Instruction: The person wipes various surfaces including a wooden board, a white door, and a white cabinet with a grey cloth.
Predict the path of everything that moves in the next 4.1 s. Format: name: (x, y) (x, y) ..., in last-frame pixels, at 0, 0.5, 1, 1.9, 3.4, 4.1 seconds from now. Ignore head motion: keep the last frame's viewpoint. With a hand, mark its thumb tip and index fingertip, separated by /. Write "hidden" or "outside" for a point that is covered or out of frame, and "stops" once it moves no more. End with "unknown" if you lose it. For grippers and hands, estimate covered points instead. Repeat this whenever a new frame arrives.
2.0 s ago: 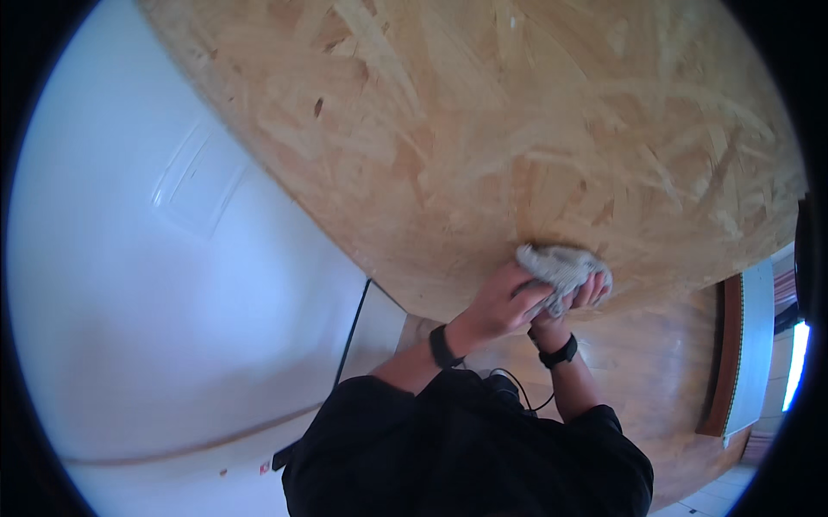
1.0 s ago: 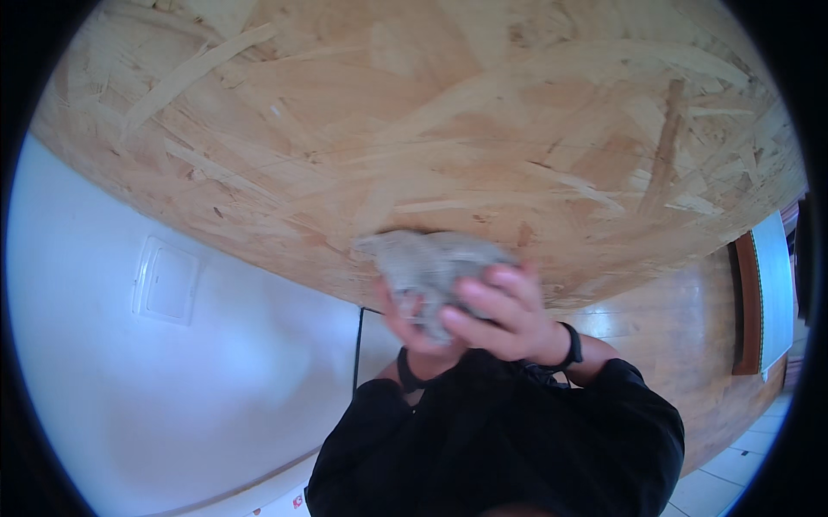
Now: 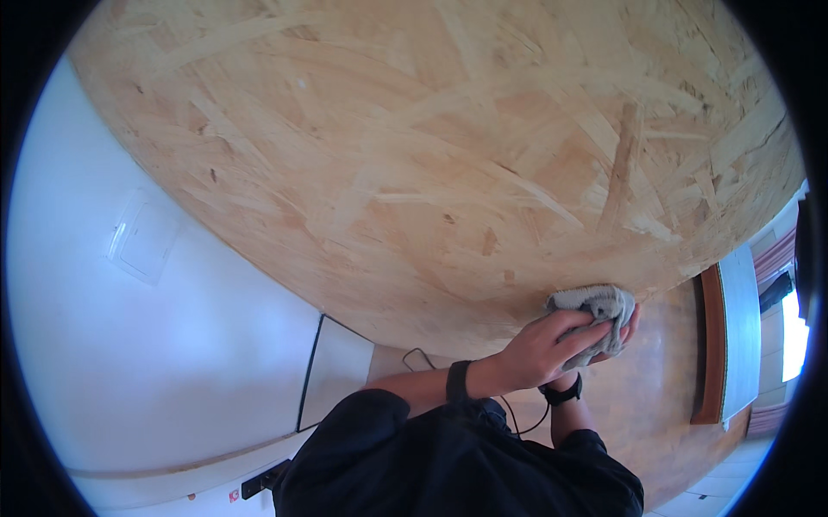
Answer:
grey cloth: (596, 317) (459, 297) (334, 294) (223, 274) (358, 322) (456, 329)
left hand: (576, 349)/(598, 328) (461, 327)/(454, 301) (345, 306)/(332, 300) (223, 299)/(206, 277) (364, 327)/(356, 324) (456, 343)/(452, 332)
right hand: (547, 339)/(581, 334) (447, 327)/(460, 306) (350, 317)/(332, 299) (232, 295)/(228, 283) (371, 338)/(361, 328) (453, 336)/(461, 332)

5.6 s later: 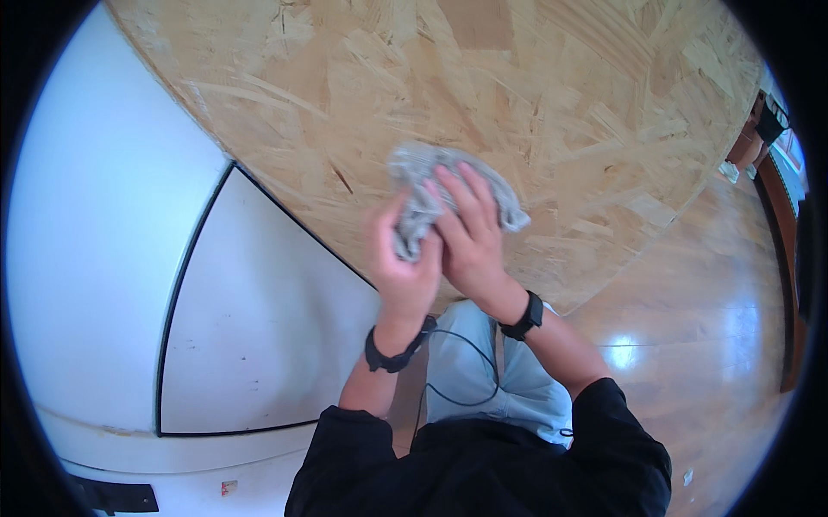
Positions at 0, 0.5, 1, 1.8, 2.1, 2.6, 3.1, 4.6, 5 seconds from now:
grey cloth: (444, 189) (438, 240) (649, 216) (224, 298) (169, 393) (176, 287) (257, 313) outside outside
left hand: (427, 228)/(404, 201) (429, 251)/(403, 237) (643, 259)/(645, 220) (286, 327)/(232, 314) (192, 412)/(160, 416) (211, 296)/(185, 294) (288, 332)/(269, 325) outside outside
right hand: (433, 226)/(431, 189) (447, 279)/(425, 252) (637, 253)/(662, 238) (280, 313)/(239, 296) (189, 407)/(164, 402) (215, 291)/(192, 278) (283, 330)/(270, 309) outside outside

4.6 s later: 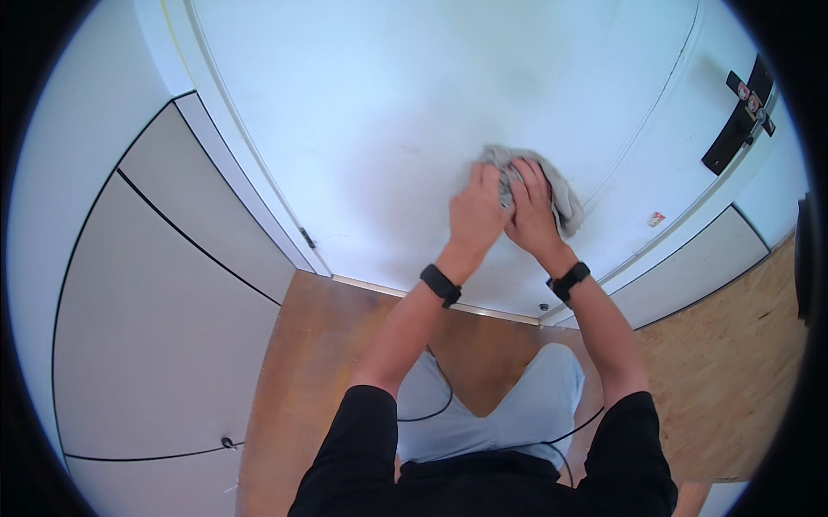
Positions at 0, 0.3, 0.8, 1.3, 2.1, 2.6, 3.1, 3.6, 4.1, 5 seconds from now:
grey cloth: (523, 181) (428, 173) (495, 128) (642, 135) (590, 161) (622, 229) (694, 198) (614, 261) (530, 224) (165, 191)
left hand: (505, 201)/(494, 175) (414, 188)/(398, 182) (479, 145)/(459, 132) (629, 155)/(619, 133) (565, 172)/(555, 146) (606, 246)/(614, 224) (680, 223)/(687, 197) (605, 282)/(609, 262) (525, 249)/(516, 227) (201, 218)/(162, 204)
right hand: (506, 205)/(506, 176) (408, 207)/(391, 178) (468, 167)/(447, 134) (621, 160)/(636, 134) (561, 182)/(568, 150) (607, 247)/(621, 228) (682, 215)/(694, 210) (595, 278)/(612, 267) (514, 241)/(527, 225) (182, 211)/(156, 197)

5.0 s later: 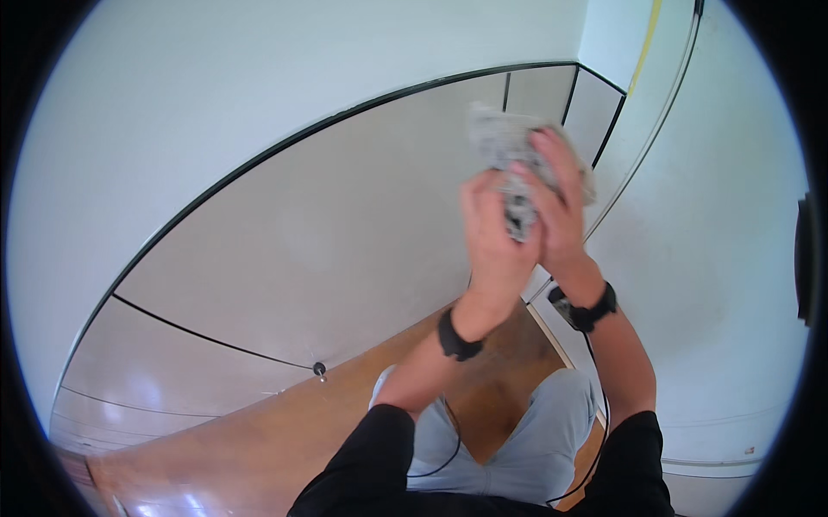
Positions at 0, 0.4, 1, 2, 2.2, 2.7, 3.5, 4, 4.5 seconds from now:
grey cloth: (517, 162) (460, 106) (463, 193) (499, 185) (534, 113) (495, 187) (300, 277) (374, 187) (466, 167)
left hand: (529, 213)/(510, 173) (459, 150)/(442, 121) (470, 223)/(460, 201) (501, 208)/(495, 186) (540, 147)/(536, 121) (498, 212)/(490, 188) (292, 305)/(273, 297) (377, 226)/(354, 203) (472, 200)/(461, 167)
right hand: (521, 195)/(516, 165) (446, 129)/(448, 105) (455, 215)/(465, 198) (485, 208)/(498, 191) (525, 140)/(542, 126) (475, 215)/(499, 192) (299, 323)/(274, 295) (363, 227)/(362, 193) (449, 190)/(473, 168)

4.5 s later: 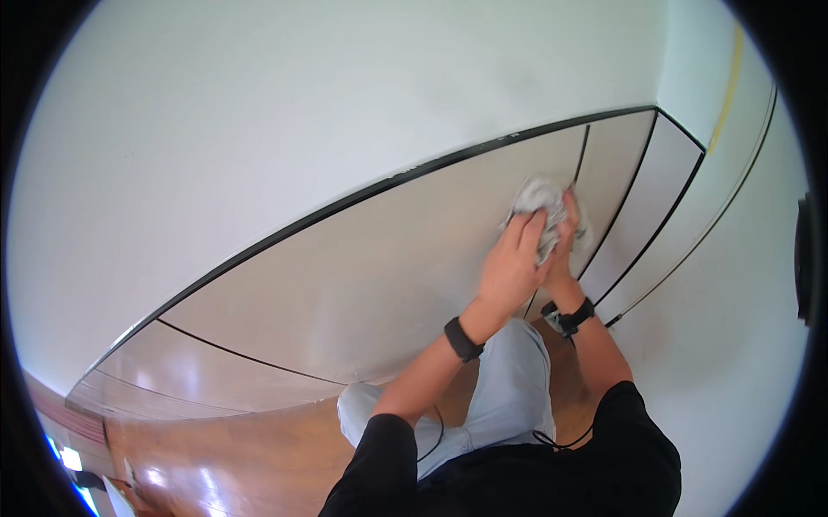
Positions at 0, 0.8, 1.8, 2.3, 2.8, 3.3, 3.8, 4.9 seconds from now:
grey cloth: (546, 213) (242, 267) (365, 241) (300, 299) (467, 258) (275, 223) (163, 312) (458, 119)
left hand: (550, 250)/(543, 214) (228, 320)/(210, 303) (375, 272)/(330, 259) (308, 328)/(279, 321) (468, 293)/(456, 268) (303, 264)/(236, 228) (168, 335)/(152, 331) (473, 204)/(470, 111)
right hand: (526, 236)/(554, 214) (227, 323)/(208, 299) (407, 272)/(392, 254) (333, 328)/(314, 315) (468, 283)/(482, 262) (315, 260)/(286, 230) (184, 341)/(161, 331) (450, 204)/(490, 133)

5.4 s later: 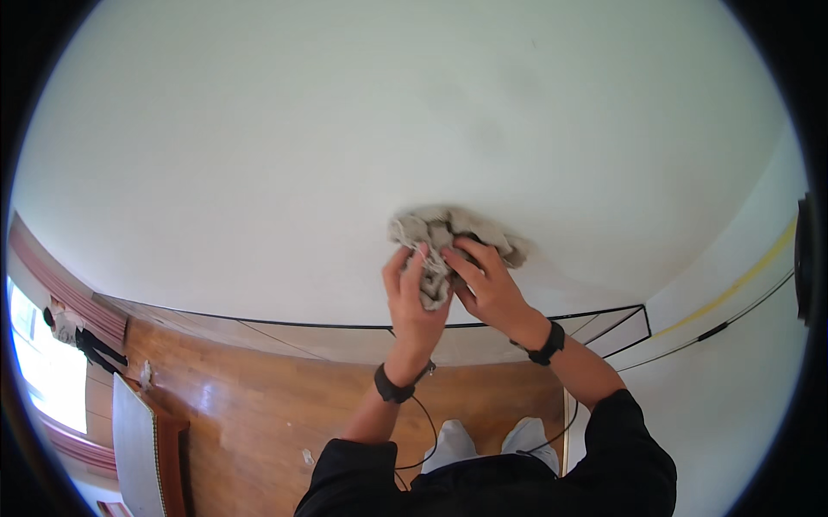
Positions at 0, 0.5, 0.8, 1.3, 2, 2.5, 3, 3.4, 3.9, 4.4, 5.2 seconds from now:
grey cloth: (446, 240) (549, 197) (542, 264) (507, 303) (421, 336) (364, 337) (438, 340) (403, 340) (348, 341) (387, 304) (292, 277)
left hand: (441, 281)/(422, 248) (532, 231)/(533, 187) (514, 296)/(536, 269) (484, 329)/(501, 305) (410, 351)/(415, 338) (363, 353)/(360, 340) (435, 354)/(434, 343) (402, 357)/(395, 342) (349, 351)/(341, 341) (383, 343)/(376, 312) (288, 295)/(270, 281)
right hand: (457, 280)/(446, 251) (536, 227)/(559, 198) (534, 284)/(547, 267) (504, 323)/(512, 304) (426, 353)/(427, 341) (379, 353)/(375, 345) (445, 355)/(441, 342) (419, 351)/(417, 340) (362, 350)/(357, 342) (408, 345)/(406, 322) (311, 300)/(293, 280)

